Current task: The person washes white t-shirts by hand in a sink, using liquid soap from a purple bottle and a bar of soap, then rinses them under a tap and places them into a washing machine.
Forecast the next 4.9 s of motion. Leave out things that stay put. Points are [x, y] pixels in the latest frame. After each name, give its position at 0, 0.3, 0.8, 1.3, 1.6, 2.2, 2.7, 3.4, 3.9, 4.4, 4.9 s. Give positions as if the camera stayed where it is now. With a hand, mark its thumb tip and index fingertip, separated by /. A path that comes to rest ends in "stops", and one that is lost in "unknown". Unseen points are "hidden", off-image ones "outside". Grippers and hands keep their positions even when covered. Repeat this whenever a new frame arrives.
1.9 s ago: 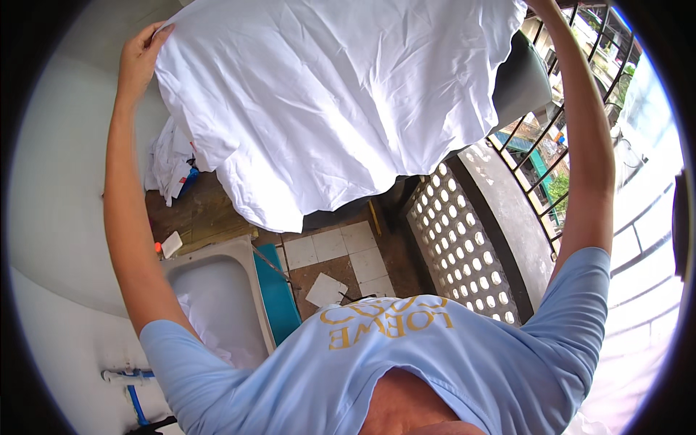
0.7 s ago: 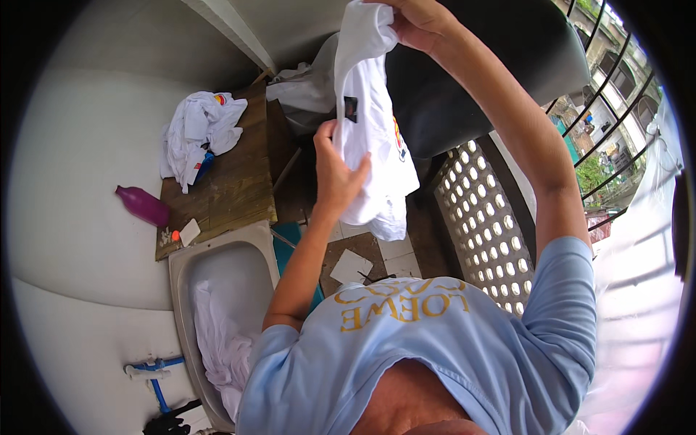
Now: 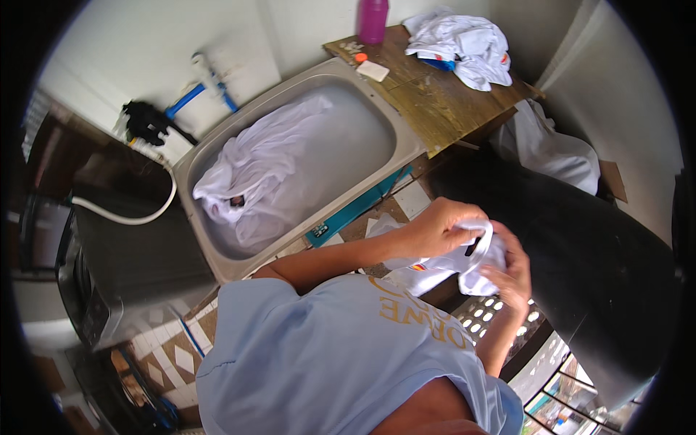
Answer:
white t-shirt with colorful logo: [451, 261] [489, 218] [521, 164] [479, 56] [464, 64] [464, 64] [464, 64] [464, 64] [464, 64] [464, 64] hidden
left hand: [479, 236]/[488, 226] [436, 251]/[465, 179] [532, 165]/[534, 137] [423, 159]/[410, 127] [336, 278]/[323, 263] [231, 373]/[220, 368] [210, 369]/[207, 367] [194, 393]/[196, 393] [151, 358]/[152, 356] [95, 278]/[93, 274] [110, 265]/[109, 261]
right hand: [482, 267]/[494, 229] [555, 241]/[560, 213] [504, 186]/[523, 152] [496, 61]/[510, 45] [425, 105]/[442, 81] [215, 215]/[208, 204] [119, 274]/[115, 272] [101, 305]/[96, 303] [103, 294]/[101, 289] [136, 329]/[145, 331] [135, 333]/[146, 335]

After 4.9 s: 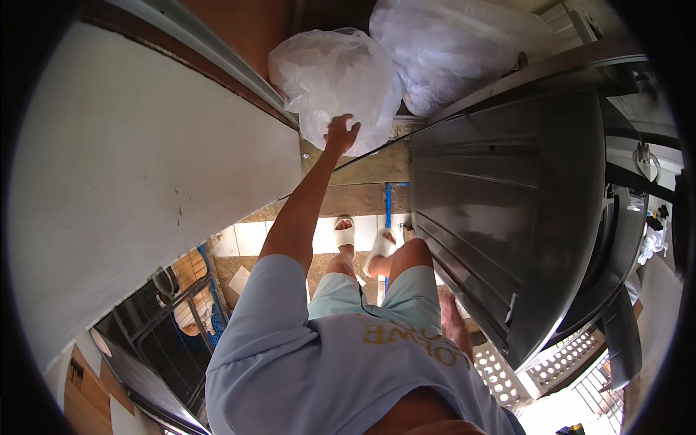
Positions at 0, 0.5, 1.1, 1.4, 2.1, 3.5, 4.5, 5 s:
translucent white plastic bag of laundry: [335, 87] [336, 78] [349, 39] outside outside [329, 62] [405, 138] [405, 138]
left hand: [359, 125]/[347, 112] [330, 108]/[288, 114] [284, 86]/[289, 83] [286, 44]/[289, 39] outside [348, 89]/[337, 64] unknown
right hand: [449, 295]/[442, 293] [350, 98]/[394, 86] [417, 53]/[406, 49] [454, 9]/[435, 3] outside [397, 101]/[398, 96] [418, 340]/[419, 334] [403, 377]/[405, 373]

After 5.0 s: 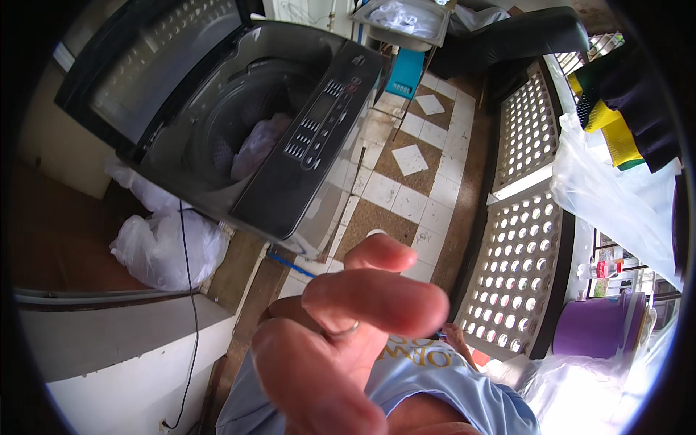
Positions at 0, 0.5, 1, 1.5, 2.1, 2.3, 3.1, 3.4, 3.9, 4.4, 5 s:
white t-shirt with black neck label: [400, 16] [400, 16] [400, 16] [400, 16] [400, 8] [394, 14] outside outside outside [402, 12] [390, 14]
left hand: [322, 432]/outside [407, 179]/[403, 164] [448, 101]/[445, 94] [430, 61]/[429, 61] [388, 22]/[380, 13] [380, 24]/[374, 18] outside outside outside [405, 28]/[389, 20] [389, 23]/[379, 19]
right hand: [441, 328]/[440, 324] [458, 265]/[455, 263] [484, 235]/[482, 236] [482, 85]/[480, 84] [427, 24]/[424, 22] [406, 23]/[403, 19] outside outside outside [425, 21]/[425, 19] [412, 5]/[407, 2]

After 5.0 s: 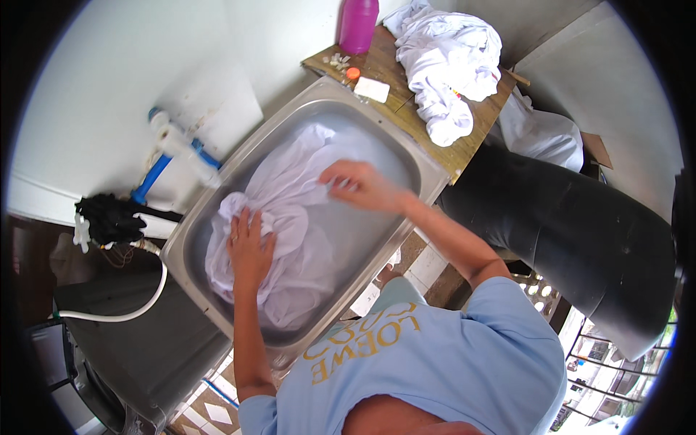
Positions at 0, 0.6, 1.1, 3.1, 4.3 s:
white t-shirt with colorful logo: [448, 78] [443, 78] [458, 94] [507, 91] [457, 117]
left hand: [268, 235]/[255, 214] [337, 173]/[334, 150] [436, 125]/[433, 112] unknown
right hand: [337, 192]/[326, 181] [436, 128]/[435, 119] [515, 99]/[513, 90] [597, 127]/[602, 117] [460, 179]/[487, 145]

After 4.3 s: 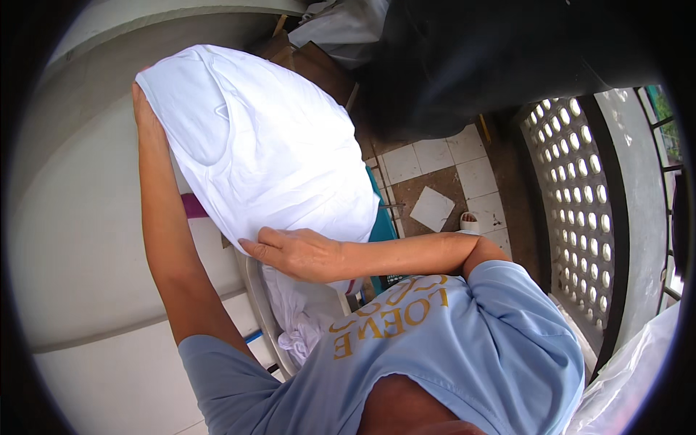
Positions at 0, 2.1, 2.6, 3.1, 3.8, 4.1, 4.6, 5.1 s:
white t-shirt with colorful logo: [277, 158] hidden [210, 339] [220, 336] [317, 286] [315, 278] [296, 295] [299, 292]
white bar of soap: [245, 217] [245, 217] [245, 217] [245, 217] [245, 217] [245, 217] [249, 211] [264, 273]

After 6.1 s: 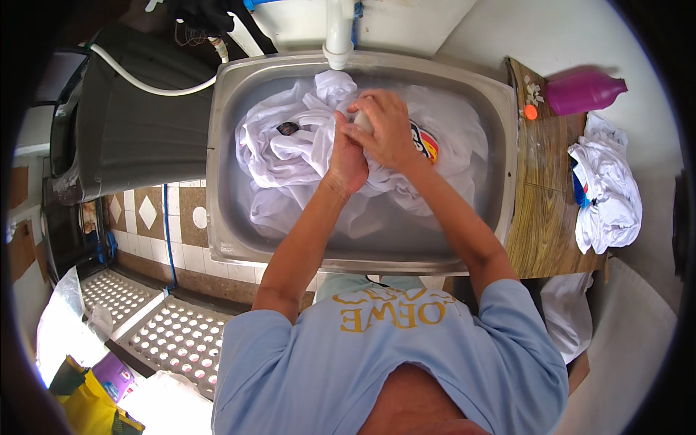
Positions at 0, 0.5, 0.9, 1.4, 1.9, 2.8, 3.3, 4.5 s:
white t-shirt with colorful logo: [413, 158] [409, 158] [399, 154] [355, 149] [466, 193] stops
white bar of soap: [363, 121] [461, 106] [529, 162] [543, 155] [538, 158] stops
white t-shirt: [609, 190] [609, 190] [609, 190] [609, 190] [603, 193] [612, 322] [576, 366] [552, 376]
left hand: [335, 110]/[379, 113] [335, 110]/[387, 117] [265, 135]/[272, 112] [255, 149]/[255, 130] [568, 172]/[578, 162] unknown
right hand: [347, 125]/[356, 110] [463, 78]/[456, 79] [534, 135]/[523, 131] [538, 134]/[534, 133] [632, 210]/[636, 205] unknown

